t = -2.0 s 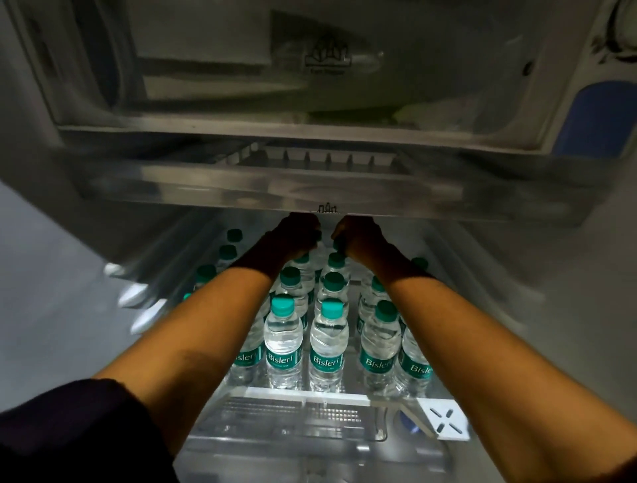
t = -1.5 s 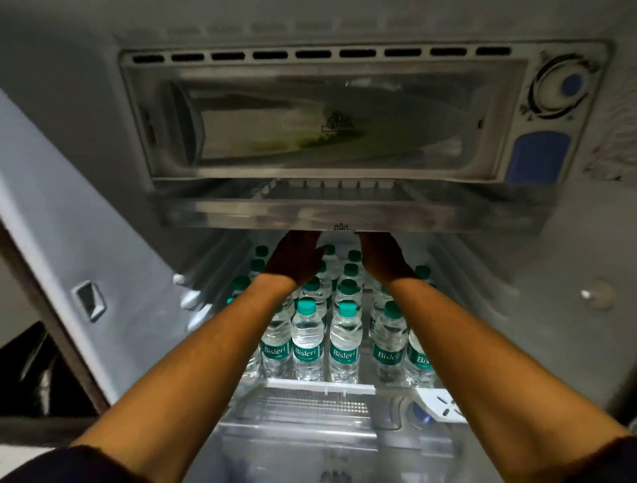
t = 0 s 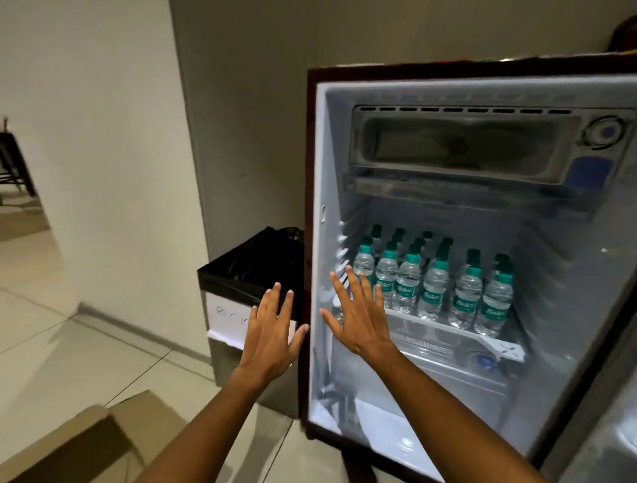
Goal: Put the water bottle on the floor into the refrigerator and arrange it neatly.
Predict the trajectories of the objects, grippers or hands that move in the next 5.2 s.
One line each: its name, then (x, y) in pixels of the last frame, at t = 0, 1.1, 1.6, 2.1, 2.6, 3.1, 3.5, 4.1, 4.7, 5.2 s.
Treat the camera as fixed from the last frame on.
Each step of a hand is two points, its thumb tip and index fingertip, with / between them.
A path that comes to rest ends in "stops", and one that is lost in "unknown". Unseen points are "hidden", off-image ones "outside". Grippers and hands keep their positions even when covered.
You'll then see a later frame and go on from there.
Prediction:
small water bottle with teal cap: hidden outside outside outside outside outside (239, 419) (360, 340) (434, 293) (483, 231)
left hand: (306, 326)/(288, 291) outside outside outside outside (110, 454)/(122, 438) (236, 376)/(239, 367) (358, 366)/(352, 350) (435, 325)/(425, 314) (434, 268)/(417, 241)
right hand: (322, 308)/(335, 271) outside outside outside outside (131, 481)/(139, 425) (230, 421)/(239, 400) (357, 332)/(355, 330) (434, 267)/(434, 263) (483, 232)/(494, 224)

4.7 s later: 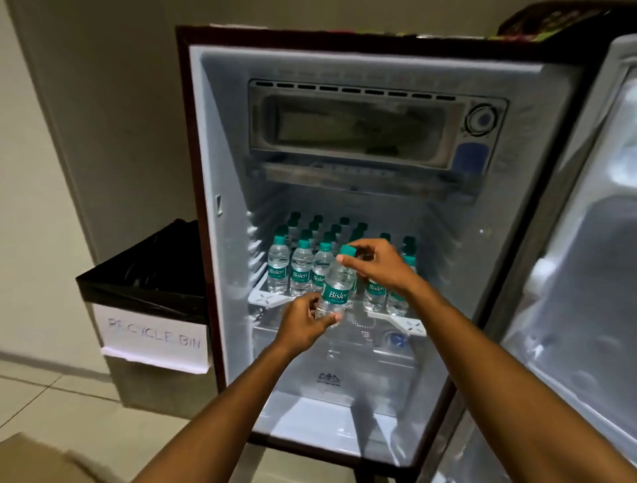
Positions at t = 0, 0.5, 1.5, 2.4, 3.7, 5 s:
small water bottle with teal cap: (338, 285) (384, 216) (380, 223) (382, 229) hidden (385, 233)
left hand: (344, 316)/(334, 305) (343, 256)/(327, 230) (330, 235)/(316, 231) (336, 235)/(324, 216) (336, 235)/(323, 219) (337, 236)/(318, 219)
right hand: (338, 257)/(341, 253) (386, 218)/(396, 210) (382, 215)/(390, 212) (378, 232)/(389, 225) (354, 226)/(359, 218) (335, 221)/(335, 214)

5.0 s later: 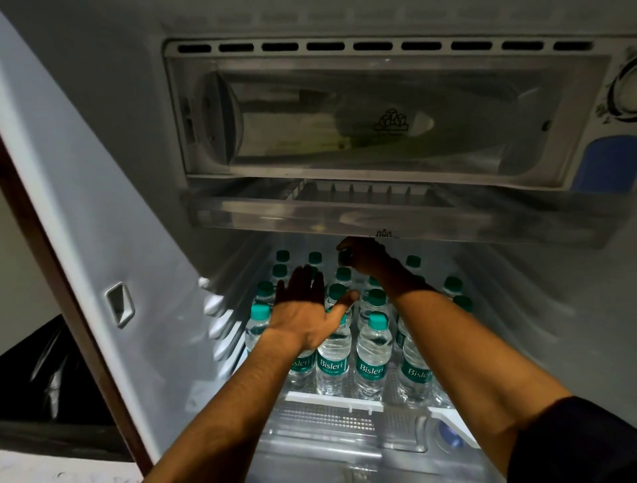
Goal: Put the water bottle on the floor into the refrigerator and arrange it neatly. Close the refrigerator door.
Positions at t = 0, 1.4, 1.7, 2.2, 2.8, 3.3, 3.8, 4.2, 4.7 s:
left hand: (351, 299)/(317, 265) outside/(265, 392) outside unknown
right hand: (340, 259)/(338, 247) (358, 413)/(392, 336) outside/(421, 449) outside outside outside unknown

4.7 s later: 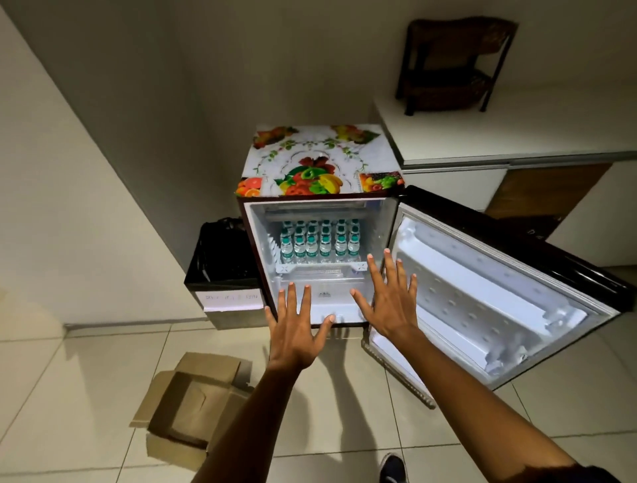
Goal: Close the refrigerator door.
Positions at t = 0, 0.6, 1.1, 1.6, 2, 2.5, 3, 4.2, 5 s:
maroon refrigerator door: (493, 294) (493, 294) (497, 295) (492, 299) (464, 318) (385, 308) (329, 284) (336, 227) (318, 242)
left hand: (330, 316)/(306, 287) (435, 295)/(410, 263) (510, 295)/(487, 261) (496, 302)/(473, 270) (481, 314)/(460, 281) (403, 320)/(386, 291) (288, 283)/(291, 258) (269, 219)/(262, 198) (287, 239)/(269, 226)
right hand: (354, 289)/(373, 257) (492, 256)/(514, 228) (547, 260)/(562, 245) (555, 257)/(554, 267) (513, 281)/(523, 295) (403, 291)/(400, 278) (327, 262)/(327, 247) (305, 216)/(299, 199) (309, 235)/(315, 210)

